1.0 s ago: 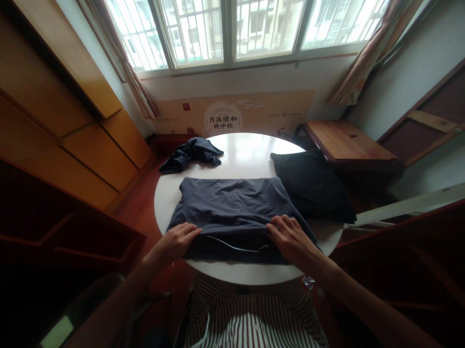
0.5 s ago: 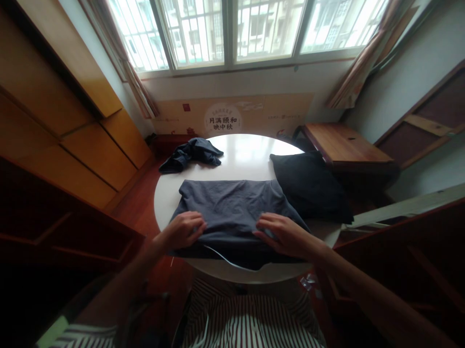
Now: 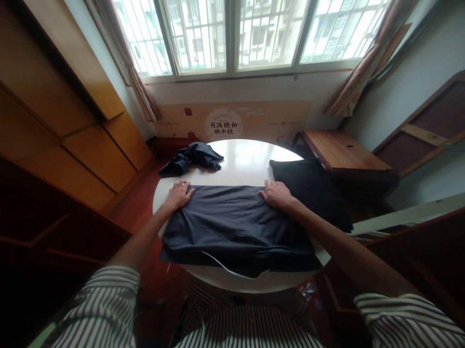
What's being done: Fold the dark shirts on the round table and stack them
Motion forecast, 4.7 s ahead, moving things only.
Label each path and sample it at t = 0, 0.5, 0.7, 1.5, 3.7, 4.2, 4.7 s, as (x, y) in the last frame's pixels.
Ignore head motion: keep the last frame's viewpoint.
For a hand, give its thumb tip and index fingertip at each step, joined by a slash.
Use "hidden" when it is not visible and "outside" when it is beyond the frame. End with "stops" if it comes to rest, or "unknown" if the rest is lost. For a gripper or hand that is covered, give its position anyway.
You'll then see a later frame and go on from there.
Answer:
dark grey shirt with white trim: (234, 224) (218, 205) (217, 206) (215, 205) (247, 200) stops
left hand: (195, 190)/(193, 186) (174, 177)/(172, 176) (170, 186)/(165, 187) (176, 213)/(176, 211) (258, 232)/(258, 213) (252, 231)/(253, 224) (246, 236)/(247, 227)
right hand: (260, 192)/(265, 185) (252, 172)/(251, 170) (252, 181)/(258, 173) (240, 213)/(244, 211) (255, 188)/(254, 175) (257, 198)/(260, 175) (276, 207)/(273, 195)

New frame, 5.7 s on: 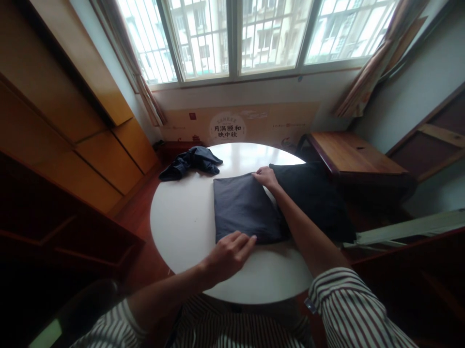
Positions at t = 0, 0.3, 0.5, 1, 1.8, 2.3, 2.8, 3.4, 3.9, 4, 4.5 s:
dark grey shirt with white trim: (246, 209) (244, 211) (244, 211) (243, 211) (324, 172) (341, 194) (339, 198) (331, 194) (338, 187) (335, 189) (344, 181)
left hand: (249, 248)/(258, 239) (223, 246)/(230, 240) (223, 252)/(232, 248) (229, 231)/(226, 227) (272, 187)/(272, 188) (286, 202)/(285, 206) (289, 202)/(280, 215) (287, 168)/(284, 168) (290, 166)/(288, 165) (315, 195)/(309, 194) (302, 214)/(306, 217)
right hand: (253, 174)/(255, 176) (254, 175)/(254, 175) (255, 175)/(255, 176) (243, 181)/(249, 181) (310, 131)/(314, 128) (331, 181)/(339, 166) (317, 176)/(322, 177) (334, 206)/(341, 203) (342, 207)/(354, 214) (348, 207)/(358, 217) (315, 157)/(315, 156)

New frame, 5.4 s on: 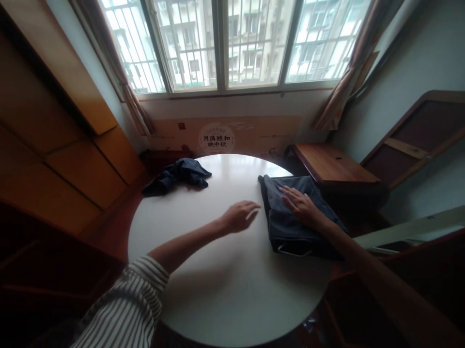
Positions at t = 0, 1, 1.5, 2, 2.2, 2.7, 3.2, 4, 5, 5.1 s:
navy short-sleeved button-up shirt: (179, 175) (220, 229) (240, 223) (220, 233) (220, 235) (214, 226) (221, 203) (217, 209) (210, 218) (210, 218)
left hand: (263, 216)/(265, 211) (230, 294)/(216, 305) (169, 208)/(171, 203) (155, 179)/(147, 179) (172, 182)/(165, 171) (165, 209)/(170, 197) (159, 139)/(158, 132) (207, 263)/(202, 236) (132, 267)/(149, 257) (133, 273)/(147, 250)
right hand: (282, 198)/(278, 190) (240, 233)/(231, 222) (273, 209)/(256, 188) (269, 270)/(247, 247) (238, 215)/(233, 205) (226, 184)/(236, 190) (234, 130)/(234, 132) (255, 256)/(241, 250) (264, 287)/(246, 273) (271, 281)/(245, 264)

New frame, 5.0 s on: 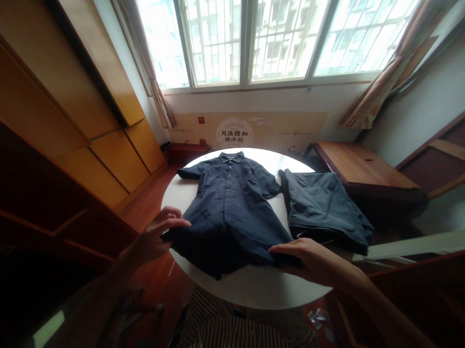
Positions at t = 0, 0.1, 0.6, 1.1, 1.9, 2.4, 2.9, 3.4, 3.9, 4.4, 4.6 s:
navy short-sleeved button-up shirt: (230, 205) (229, 206) (227, 205) (227, 213) (227, 213) (228, 211) (228, 212) (228, 213) (229, 202) (224, 197) (224, 197)
left hand: (173, 230)/(187, 224) (172, 237)/(184, 220) (157, 233)/(165, 233) (190, 207)/(195, 207) (221, 175)/(218, 168) (221, 175)/(218, 169) (221, 175)/(218, 168) (221, 175)/(218, 169) (213, 168)/(211, 164) (190, 237)/(196, 233) (183, 248)/(190, 240)
right hand: (284, 264)/(267, 250) (290, 260)/(266, 243) (287, 244)/(293, 254) (254, 231)/(256, 236) (232, 178)/(233, 174) (260, 165)/(264, 163) (257, 153)/(260, 153) (242, 160)/(242, 157) (243, 151)/(243, 147) (261, 249)/(259, 244) (262, 264)/(254, 245)

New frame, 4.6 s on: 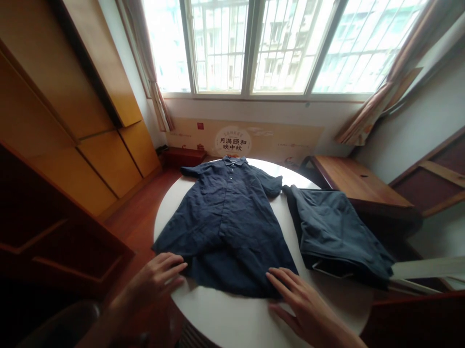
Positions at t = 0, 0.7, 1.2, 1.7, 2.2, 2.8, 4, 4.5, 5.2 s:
left hand: (179, 278)/(188, 268) (180, 264)/(185, 244) (183, 279)/(208, 272) (158, 255)/(165, 236) (148, 260)/(158, 243) (154, 254)/(157, 256) unknown
right hand: (273, 303)/(264, 277) (277, 294)/(264, 277) (259, 295)/(245, 295) (284, 294)/(274, 274) (301, 295)/(291, 292) (262, 303)/(254, 299) unknown

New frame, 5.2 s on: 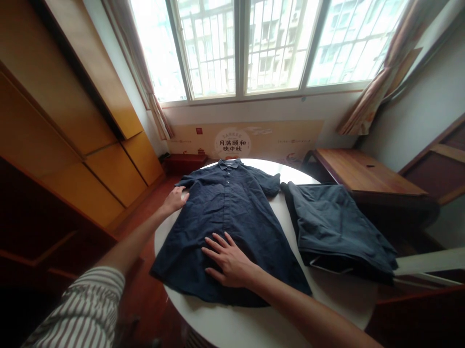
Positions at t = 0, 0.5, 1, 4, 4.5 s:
navy short-sleeved button-up shirt: (226, 220) (225, 221) (227, 219) (233, 235) (232, 236)
left hand: (187, 194)/(184, 188) (182, 187)/(179, 192) (177, 182)/(176, 182) (232, 202)/(226, 192) (232, 201)/(226, 192)
right hand: (207, 272)/(201, 250) (207, 273)/(202, 250) (208, 274)/(203, 251) (277, 173)/(285, 169) (260, 179)/(257, 174)

